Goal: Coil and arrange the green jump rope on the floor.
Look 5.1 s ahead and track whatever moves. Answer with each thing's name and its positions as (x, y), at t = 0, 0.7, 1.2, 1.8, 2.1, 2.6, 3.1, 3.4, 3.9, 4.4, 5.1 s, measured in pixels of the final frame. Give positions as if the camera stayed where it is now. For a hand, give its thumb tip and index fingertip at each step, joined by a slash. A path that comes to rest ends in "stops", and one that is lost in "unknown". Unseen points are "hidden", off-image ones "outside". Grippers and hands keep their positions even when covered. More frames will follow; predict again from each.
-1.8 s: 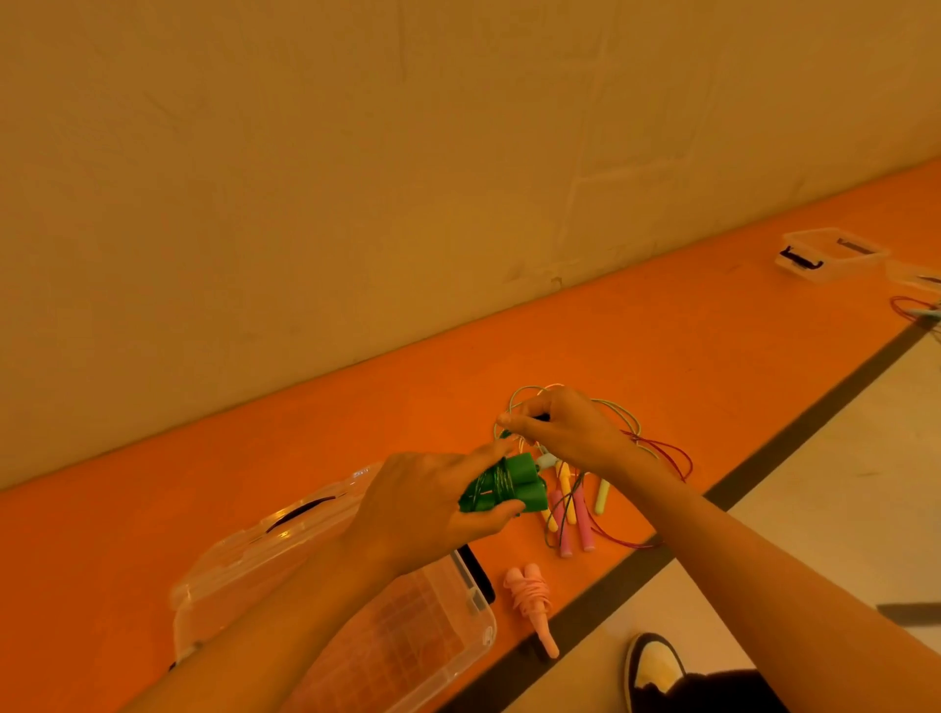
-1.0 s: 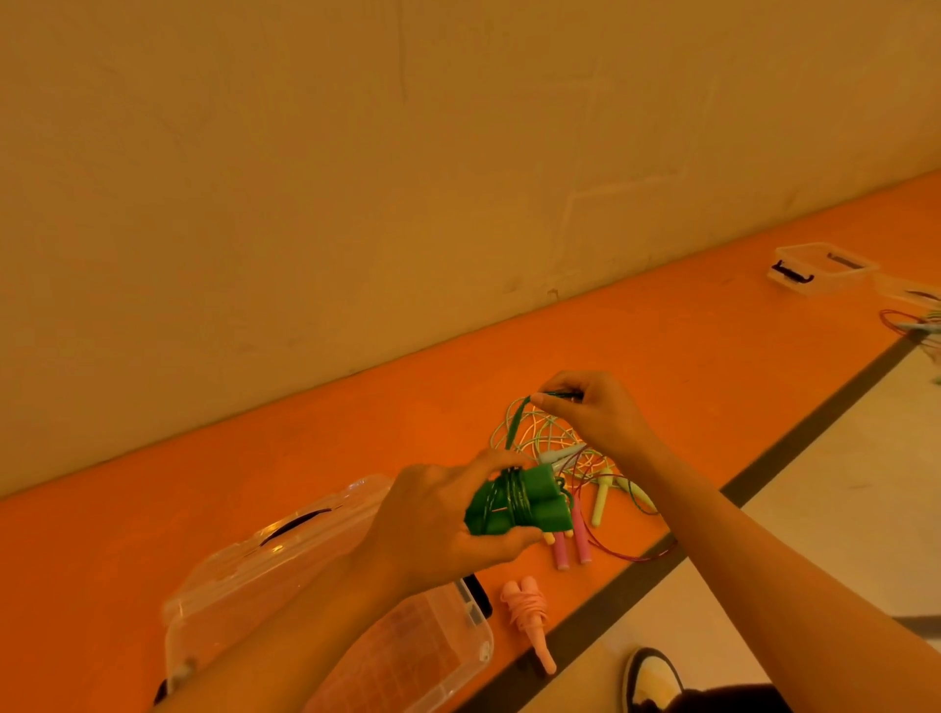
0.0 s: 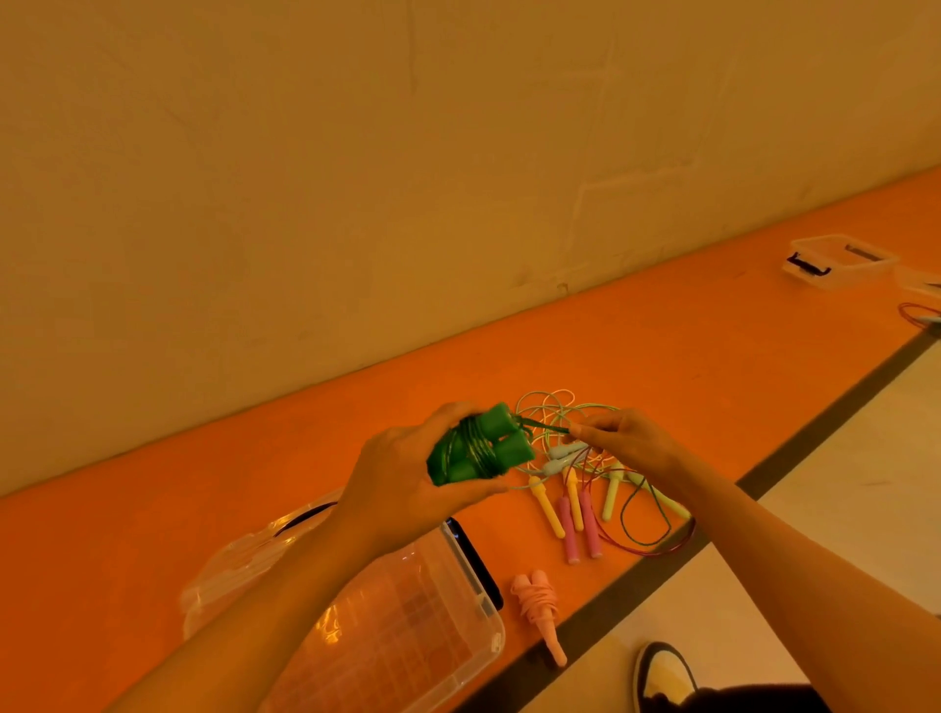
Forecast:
green jump rope: (476, 447) (376, 395) (462, 458) (511, 486) (521, 512) (487, 458) (398, 378) (361, 371) (372, 396) (387, 415) (551, 515)
left hand: (511, 487)/(491, 412) (409, 402)/(376, 366) (480, 452)/(461, 430) (545, 506)/(502, 432) (545, 541)/(536, 463) (517, 474)/(500, 404) (421, 383)/(408, 352) (387, 366)/(372, 351) (393, 393)/(370, 367) (410, 406)/(386, 396) (585, 526)/(553, 484)
right hand: (571, 425)/(564, 438) (458, 534)/(471, 532) (513, 407)/(508, 419) (499, 409)/(505, 416) (474, 435)/(484, 440) (499, 418)/(503, 442) (516, 434)/(515, 454) (494, 446)/(500, 465) (520, 443)/(519, 451) (492, 489)/(509, 501) (499, 404)/(499, 415)

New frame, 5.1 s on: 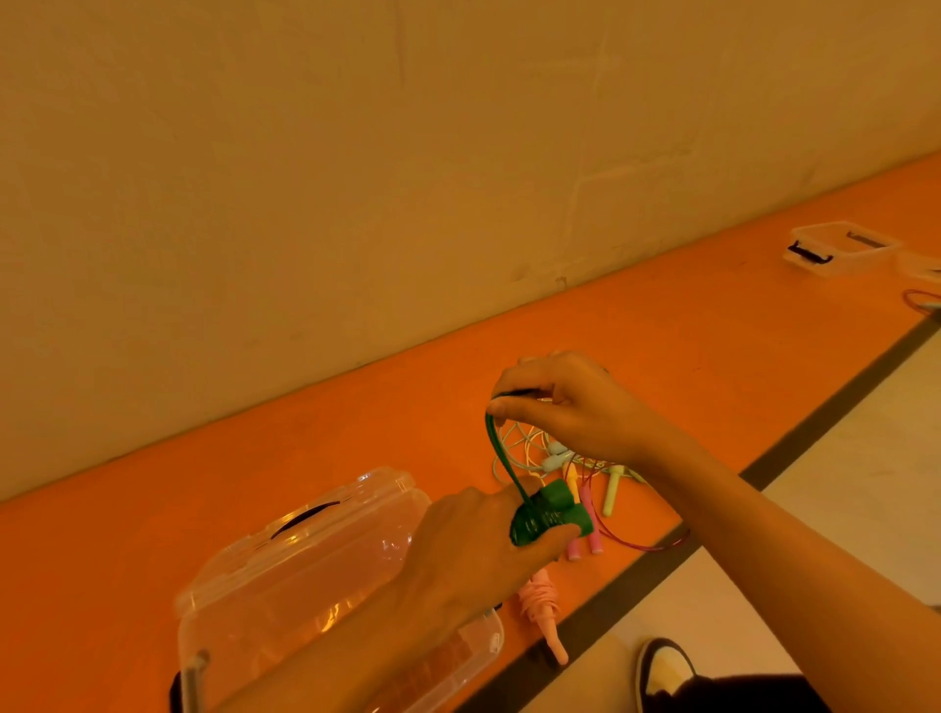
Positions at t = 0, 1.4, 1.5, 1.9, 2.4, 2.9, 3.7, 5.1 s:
green jump rope: (544, 516) (515, 513) (501, 503) (498, 504) (476, 484) (534, 558) (366, 388) (504, 512)
left hand: (580, 526)/(547, 483) (534, 545)/(541, 451) (522, 533)/(528, 435) (518, 531)/(527, 442) (496, 505)/(502, 429) (551, 586)/(566, 500) (388, 386)/(373, 359) (517, 526)/(512, 428)
right hand: (489, 402)/(489, 414) (525, 433)/(527, 449) (540, 424)/(539, 440) (555, 419)/(549, 429) (558, 413)/(548, 422) (566, 393)/(556, 392) (484, 493)/(488, 499) (509, 444)/(532, 447)

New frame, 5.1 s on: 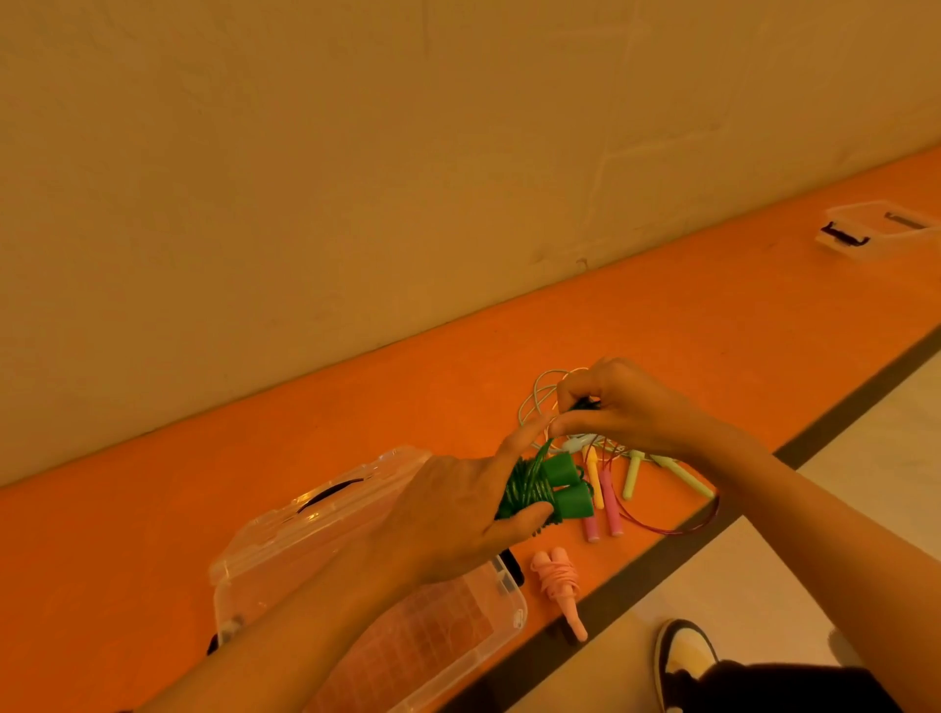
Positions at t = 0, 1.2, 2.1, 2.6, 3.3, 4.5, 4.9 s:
green jump rope: (538, 491) (503, 451) (498, 441) (504, 443) (499, 438) (505, 444) (508, 445)
left hand: (554, 504)/(549, 407) (504, 442)/(496, 389) (483, 436)/(481, 373) (494, 444)/(498, 378) (488, 440)/(485, 366) (494, 444)/(492, 370) (496, 444)/(499, 370)
right hand: (543, 424)/(565, 427) (566, 394)/(557, 387) (539, 404)/(527, 390) (544, 409)/(517, 373) (541, 400)/(521, 384) (549, 408)/(535, 402) (545, 401)/(521, 389)

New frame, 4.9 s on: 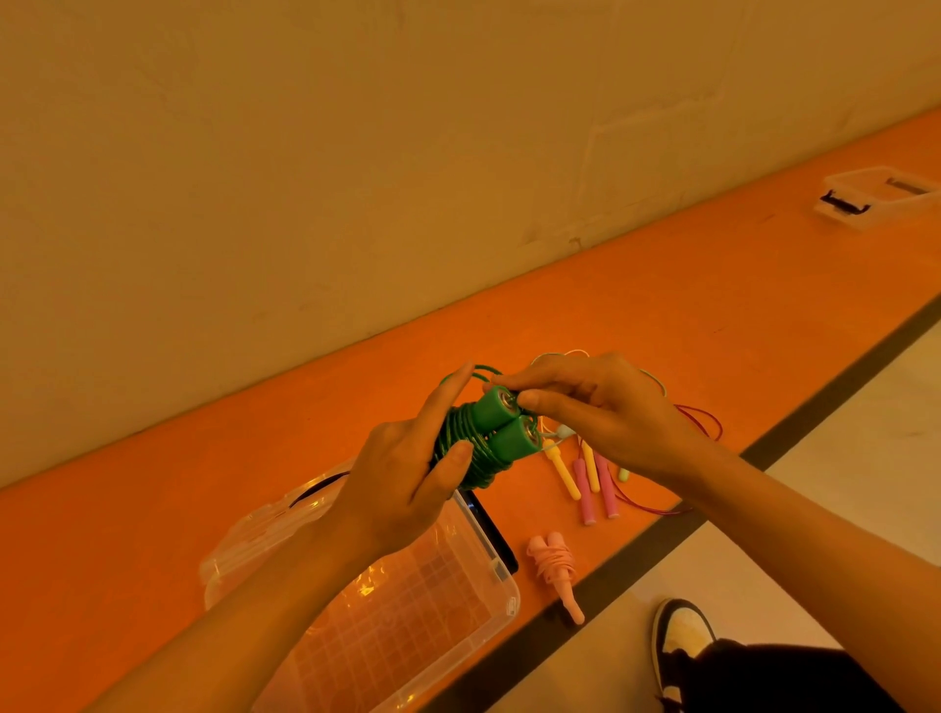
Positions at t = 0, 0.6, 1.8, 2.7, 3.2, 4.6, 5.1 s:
green jump rope: (482, 437) (486, 449) (488, 439) (487, 447) (487, 449) (483, 444) (497, 455)
left hand: (469, 436)/(471, 358) (473, 443)/(482, 375) (482, 438)/(492, 376) (485, 457)/(486, 361) (504, 464)/(497, 370) (491, 457)/(486, 355) (508, 461)/(503, 360)
right hand: (520, 390)/(496, 377) (526, 405)/(512, 403) (536, 389)/(501, 377) (543, 418)/(509, 380) (536, 415)/(511, 403) (535, 434)/(515, 422) (551, 420)/(540, 434)

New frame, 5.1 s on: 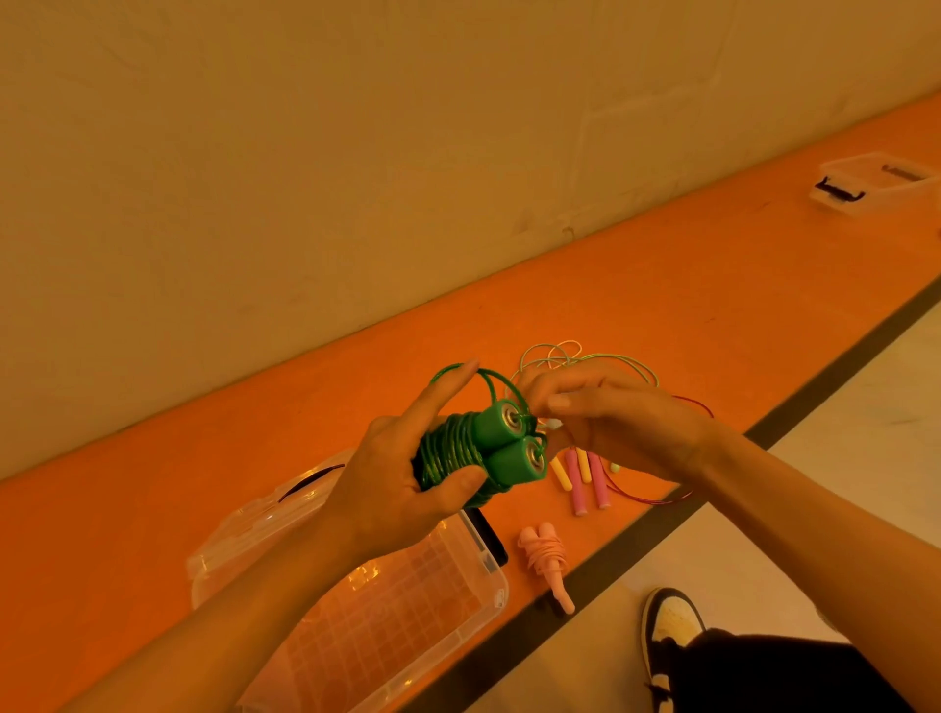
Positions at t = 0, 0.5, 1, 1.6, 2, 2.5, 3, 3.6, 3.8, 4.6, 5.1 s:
green jump rope: (473, 450) (472, 441) (471, 446) (474, 446) (473, 444) (480, 460) (486, 444) (495, 487) (499, 492) (490, 476) (476, 464)
left hand: (485, 457)/(480, 353) (488, 454)/(488, 363) (495, 466)/(492, 380) (496, 461)/(500, 385) (493, 460)/(495, 389) (501, 476)/(504, 403) (509, 467)/(508, 362) (517, 515)/(513, 378) (522, 519)/(512, 378) (508, 491)/(506, 390) (500, 474)/(509, 390)
right hand: (529, 414)/(517, 429) (526, 400)/(509, 407) (518, 406)/(483, 365) (520, 394)/(485, 381) (522, 394)/(497, 400) (533, 429)/(521, 416) (541, 404)/(521, 378) (520, 423)/(503, 435) (523, 435)/(516, 448) (549, 458)/(527, 442) (531, 429)/(494, 408)

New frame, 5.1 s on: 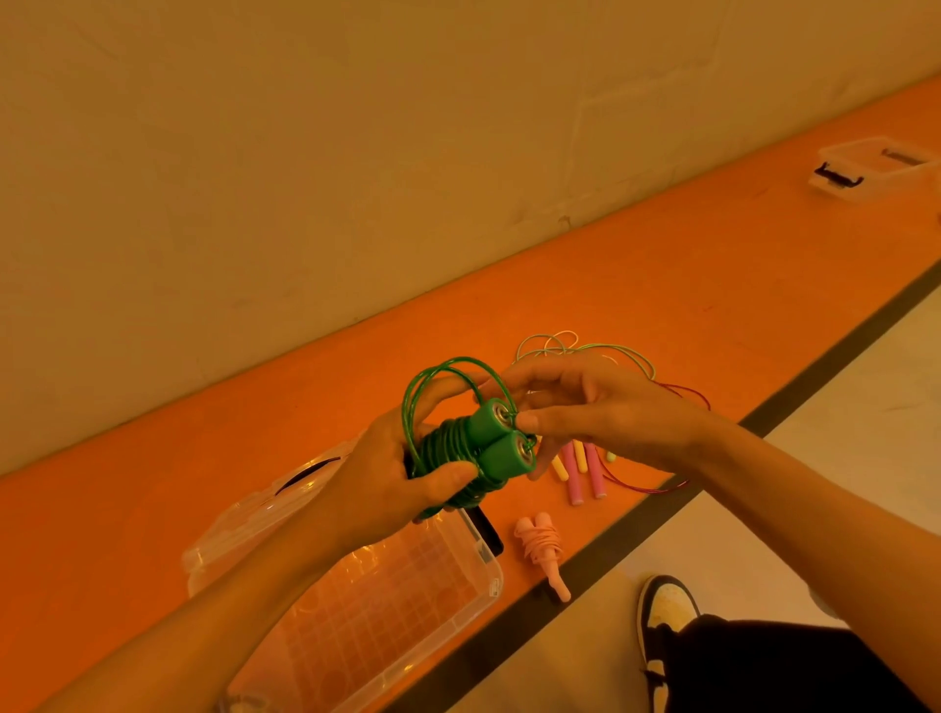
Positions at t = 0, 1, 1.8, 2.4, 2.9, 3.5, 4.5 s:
green jump rope: (463, 453) (448, 450) (450, 455) (454, 452) (461, 457) (449, 475) (446, 474)
left hand: (487, 462)/(495, 378) (466, 454)/(494, 399) (481, 463)/(499, 392) (473, 471)/(492, 379) (481, 476)/(500, 380) (471, 487)/(497, 398) (473, 486)/(507, 406)
right hand: (519, 417)/(482, 396) (510, 406)/(485, 397) (505, 424)/(494, 430) (513, 417)/(511, 426) (501, 396)/(521, 414) (513, 458)/(490, 433) (505, 422)/(510, 422)

